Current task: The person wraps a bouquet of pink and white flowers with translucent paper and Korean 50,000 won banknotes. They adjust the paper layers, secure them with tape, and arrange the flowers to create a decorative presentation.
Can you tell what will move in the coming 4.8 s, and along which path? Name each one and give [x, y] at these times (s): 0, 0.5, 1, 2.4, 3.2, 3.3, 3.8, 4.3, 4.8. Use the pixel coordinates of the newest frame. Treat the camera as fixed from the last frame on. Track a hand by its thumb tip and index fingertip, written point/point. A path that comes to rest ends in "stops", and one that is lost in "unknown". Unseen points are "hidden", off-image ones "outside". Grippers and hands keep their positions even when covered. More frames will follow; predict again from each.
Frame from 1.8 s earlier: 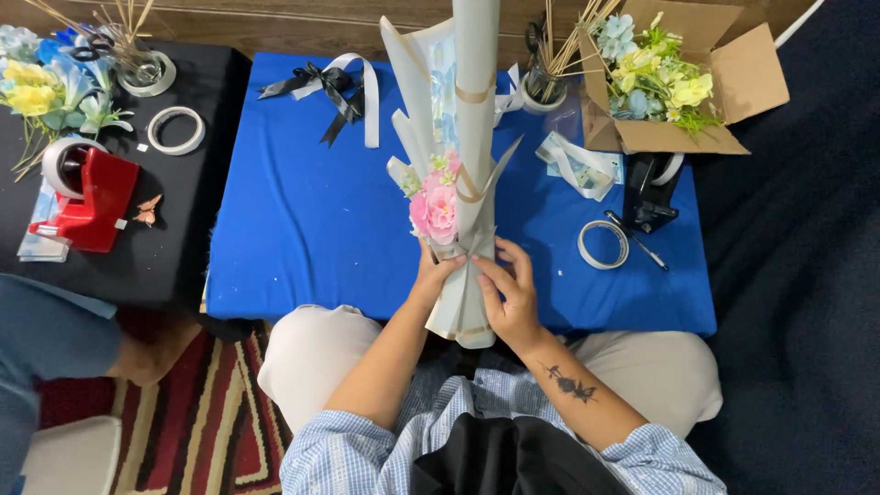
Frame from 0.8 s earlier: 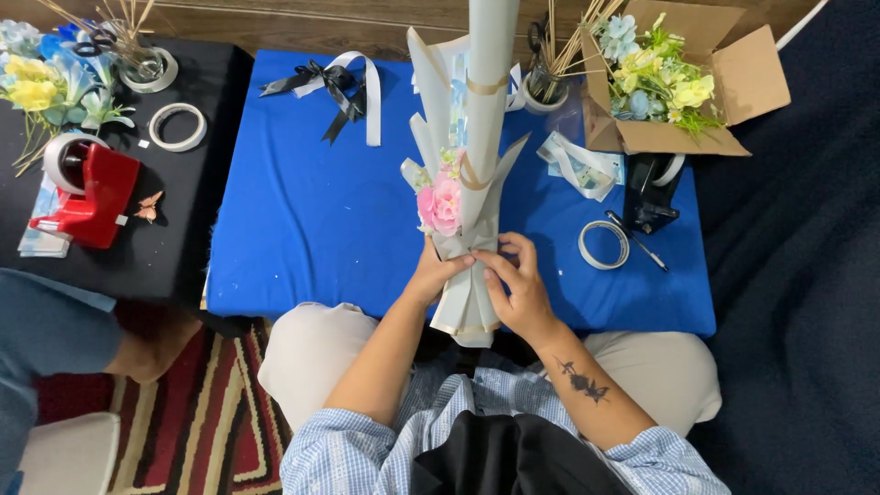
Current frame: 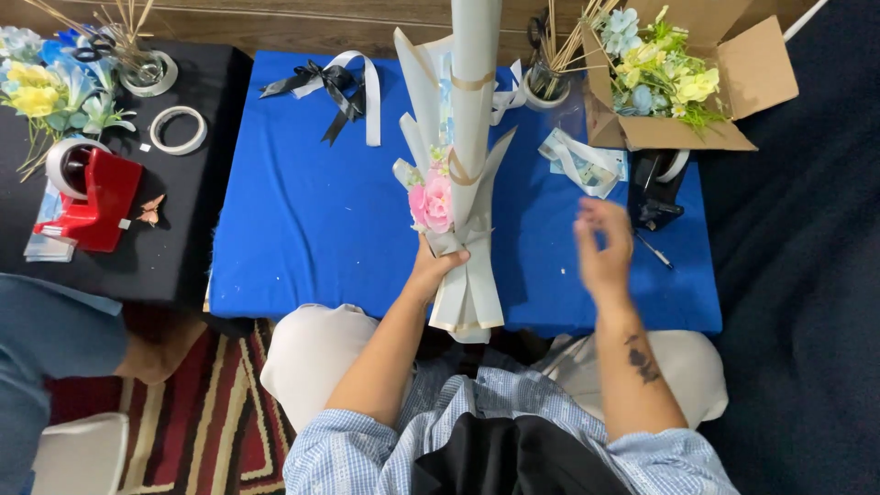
paper-wrapped money bouquet with pink and white flowers: [454, 168] [446, 163] [444, 163] [462, 163] [468, 164] [469, 164] [475, 161] [477, 159] [470, 160]
left hand: [475, 254]/[436, 214] [469, 249]/[431, 212] [467, 246]/[431, 213] [478, 255]/[440, 213] [490, 259]/[443, 203] [488, 260]/[441, 206] [484, 270]/[436, 207] stops
right hand: [577, 220]/[581, 202] [665, 190]/[667, 193] [669, 207]/[674, 212] [484, 264]/[474, 211] [483, 262]/[474, 211] [483, 261]/[474, 211] [480, 261]/[470, 209] [485, 255]/[500, 196] [488, 254]/[547, 192]

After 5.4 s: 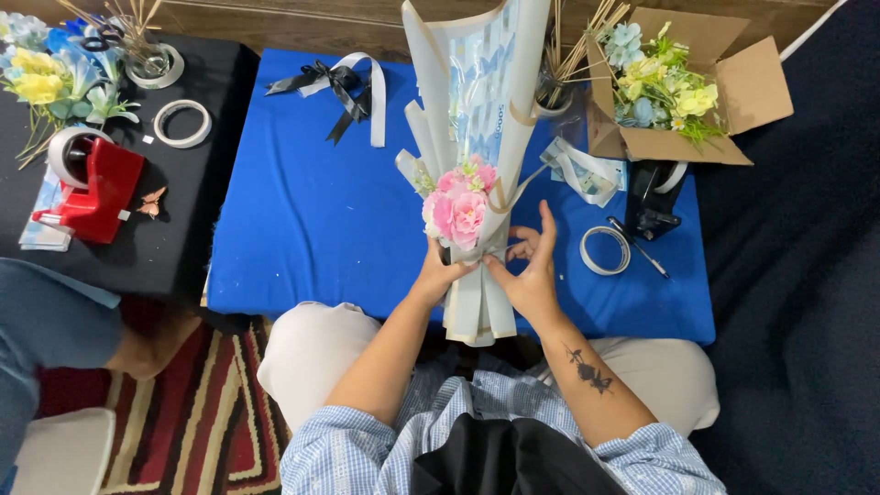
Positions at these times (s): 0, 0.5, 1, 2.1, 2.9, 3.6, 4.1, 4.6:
paper-wrapped money bouquet with pink and white flowers: [474, 165] [479, 161] [499, 156] [493, 157] [473, 160] [472, 158] [453, 155] [447, 152]
left hand: [480, 263]/[442, 211] [489, 255]/[435, 200] [495, 267]/[425, 192] [479, 262]/[441, 215] [505, 257]/[459, 204] [498, 257]/[458, 208] [490, 246]/[444, 198] [489, 243]/[438, 195]
right hand: [485, 260]/[548, 204] [490, 258]/[540, 209] [499, 259]/[542, 213] [500, 258]/[539, 217] [494, 267]/[532, 213] [487, 277]/[526, 218] [586, 221]/[617, 201] [669, 201]/[661, 207]

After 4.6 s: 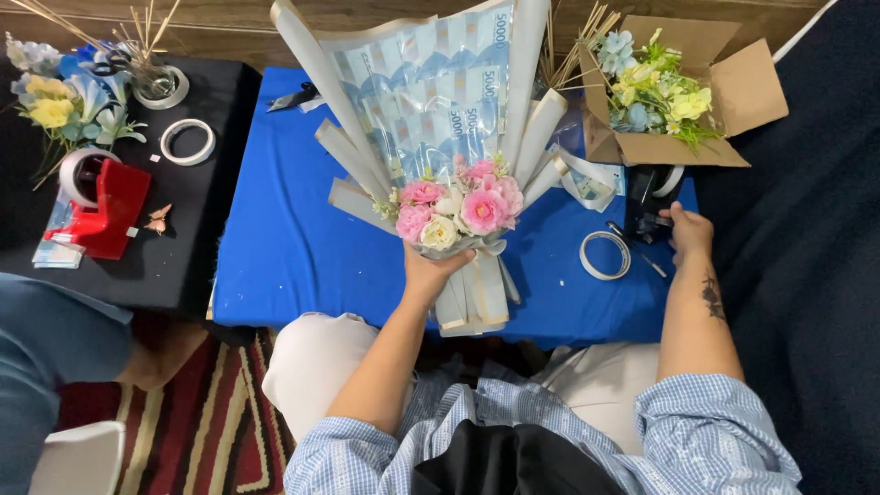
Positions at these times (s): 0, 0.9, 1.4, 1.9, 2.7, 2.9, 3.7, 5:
paper-wrapped money bouquet with pink and white flowers: [445, 158] [443, 159] [442, 160] [440, 162] [449, 161] [456, 160] [457, 161] [470, 161]
left hand: [489, 247]/[438, 201] [484, 245]/[436, 203] [482, 246]/[438, 204] [481, 246]/[440, 207] [487, 250]/[441, 204] [493, 252]/[438, 208] [493, 250]/[441, 211] [495, 265]/[454, 220]
right hand: [671, 201]/[663, 208] [666, 222]/[670, 230] [663, 225]/[666, 234] [660, 228]/[670, 236] [521, 275]/[510, 251] [497, 271]/[490, 241] [492, 267]/[492, 253] [494, 258]/[502, 244]

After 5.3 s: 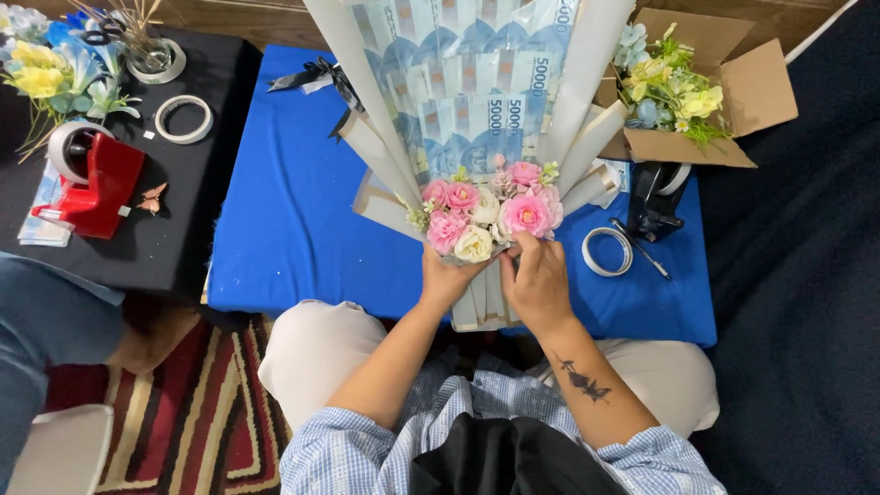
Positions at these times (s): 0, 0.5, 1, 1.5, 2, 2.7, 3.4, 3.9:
paper-wrapped money bouquet with pink and white flowers: [481, 151] [483, 150] [480, 151] [492, 153] [521, 158] [537, 145] [520, 156] [509, 145]
left hand: [508, 252]/[463, 208] [499, 259]/[462, 218] [493, 255]/[460, 221] [501, 255]/[463, 212] [502, 272]/[454, 209] [505, 254]/[483, 210] [507, 263]/[484, 211] [505, 252]/[479, 205]
right hand: [502, 254]/[513, 237] [514, 253]/[526, 231] [518, 255]/[554, 222] [526, 253]/[589, 200] [502, 280]/[521, 239] [525, 268]/[527, 233] [507, 277]/[516, 234] [568, 241]/[605, 223]

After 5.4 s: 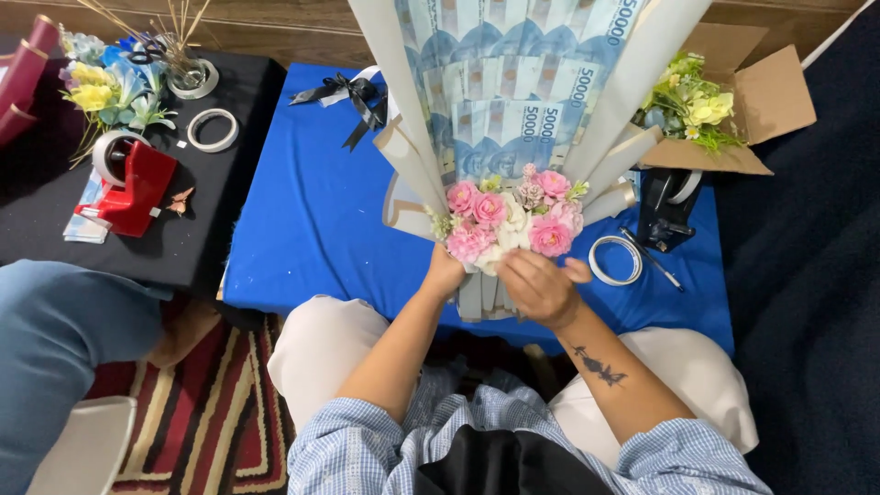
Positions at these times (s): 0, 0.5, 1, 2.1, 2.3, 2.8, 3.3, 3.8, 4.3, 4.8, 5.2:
paper-wrapped money bouquet with pink and white flowers: [507, 153] [506, 150] [504, 151] [499, 151] [495, 147] [500, 151] [520, 156] [523, 155] [519, 155] [538, 164] [537, 164]
left hand: [500, 248]/[478, 213] [497, 245]/[477, 214] [494, 244]/[476, 217] [496, 251]/[481, 219] [495, 253]/[480, 219] [493, 260]/[482, 221] [497, 269]/[488, 224] [500, 279]/[494, 228] [503, 285]/[500, 228] [425, 217]/[444, 183] [457, 177]/[410, 149]
right hand: [504, 268]/[499, 265] [516, 252]/[514, 256] [556, 241]/[547, 233] [512, 261]/[499, 256] [567, 245]/[571, 236] [533, 253]/[533, 235] [513, 262]/[519, 237] [495, 287]/[498, 242] [523, 308]/[533, 249] [503, 287]/[526, 245] [501, 286]/[524, 244]

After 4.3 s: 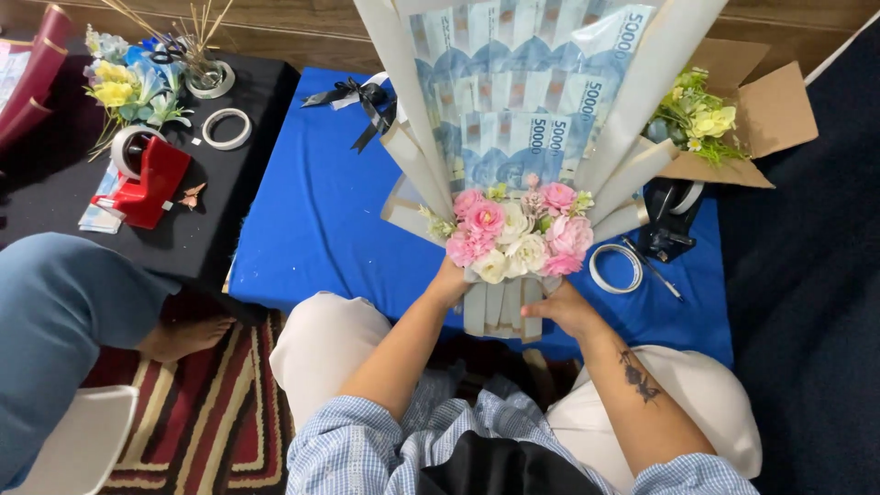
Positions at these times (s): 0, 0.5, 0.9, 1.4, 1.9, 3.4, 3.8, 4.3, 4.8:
paper-wrapped money bouquet with pink and white flowers: [520, 162] [538, 171] [536, 171] [537, 169] [530, 172] [535, 171] stops
left hand: [500, 289]/[499, 233] [425, 219]/[445, 187] [458, 181]/[413, 153] [422, 154]/[417, 136] [456, 187]/[464, 151] [497, 258]/[483, 203] [525, 284]/[514, 209] [539, 306]/[520, 237] [546, 291]/[507, 222]
right hand: [520, 313]/[532, 256] [500, 291]/[525, 251] [498, 289]/[522, 249] [501, 288]/[527, 249] [501, 291]/[524, 252] [509, 290]/[533, 252] [502, 293]/[524, 256] [514, 296]/[530, 267] [523, 290]/[533, 264]

